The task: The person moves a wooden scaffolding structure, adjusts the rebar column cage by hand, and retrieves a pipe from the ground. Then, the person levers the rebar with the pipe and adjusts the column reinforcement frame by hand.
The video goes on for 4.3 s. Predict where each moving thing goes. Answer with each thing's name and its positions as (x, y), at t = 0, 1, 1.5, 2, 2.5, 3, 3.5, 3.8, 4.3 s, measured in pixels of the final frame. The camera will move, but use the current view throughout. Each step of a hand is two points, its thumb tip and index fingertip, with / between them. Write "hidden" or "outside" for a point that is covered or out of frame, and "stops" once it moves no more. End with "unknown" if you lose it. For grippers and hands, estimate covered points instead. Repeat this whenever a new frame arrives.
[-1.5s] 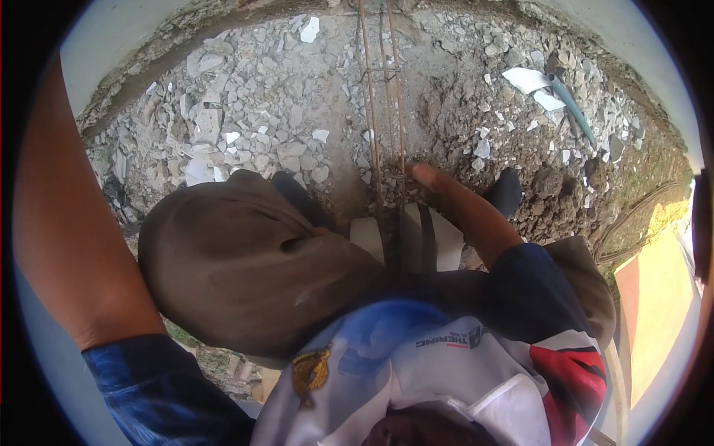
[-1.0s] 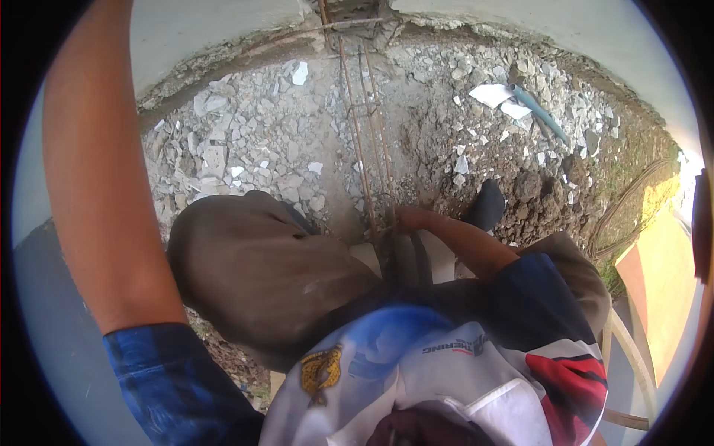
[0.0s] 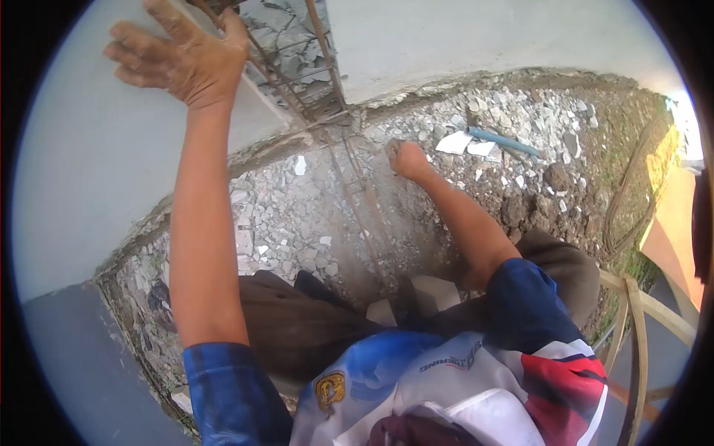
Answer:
blue pipe: (504, 142) (504, 142) (504, 142) (504, 142) (504, 142) (504, 142) (504, 142) (503, 147) (355, 208)

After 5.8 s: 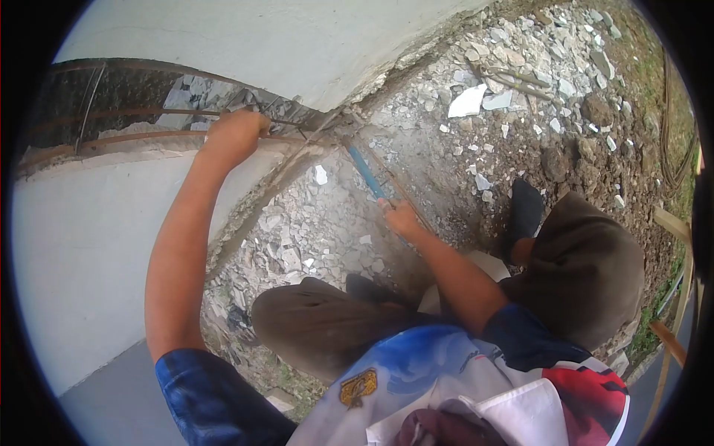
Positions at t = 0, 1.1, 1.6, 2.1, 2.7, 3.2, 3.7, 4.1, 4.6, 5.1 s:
blue pipe: (370, 182) (371, 178) (372, 178) (366, 166) (357, 162) (364, 161) (363, 163) (359, 165) (359, 166) (380, 179)
left hand: (248, 133)/(259, 132) (252, 136)/(267, 130) (276, 112)/(279, 109) (284, 98)/(268, 91) (292, 104)/(269, 89) (277, 100)/(251, 84) (258, 89)/(251, 85) (253, 87)/(251, 81) (255, 87)/(251, 79) (264, 87)/(255, 76)
right hand: (380, 199)/(383, 204) (374, 194)/(383, 209) (379, 194)/(390, 202) (384, 192)/(395, 194) (365, 174)/(378, 173) (371, 171)/(384, 170) (372, 173)/(383, 172) (367, 170)/(380, 170) (368, 176)/(384, 177) (400, 189)/(416, 183)

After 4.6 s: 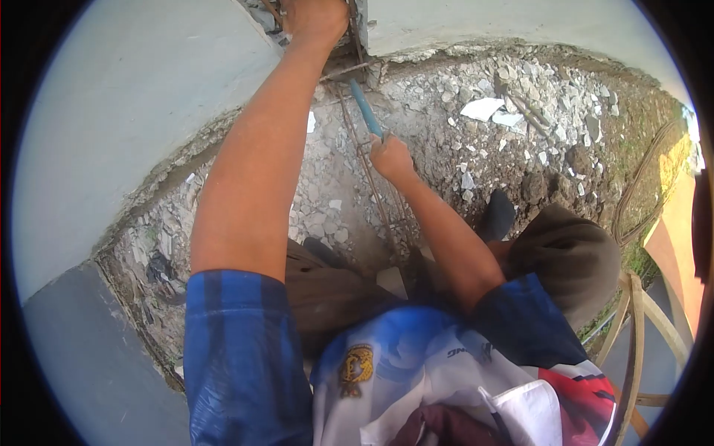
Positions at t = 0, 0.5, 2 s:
blue pipe: (371, 123) (394, 142) (552, 176)
left hand: outside outside (212, 269)/(221, 272)
right hand: (373, 137)/(384, 144) (405, 159)/(416, 160) (484, 107)/(483, 100)

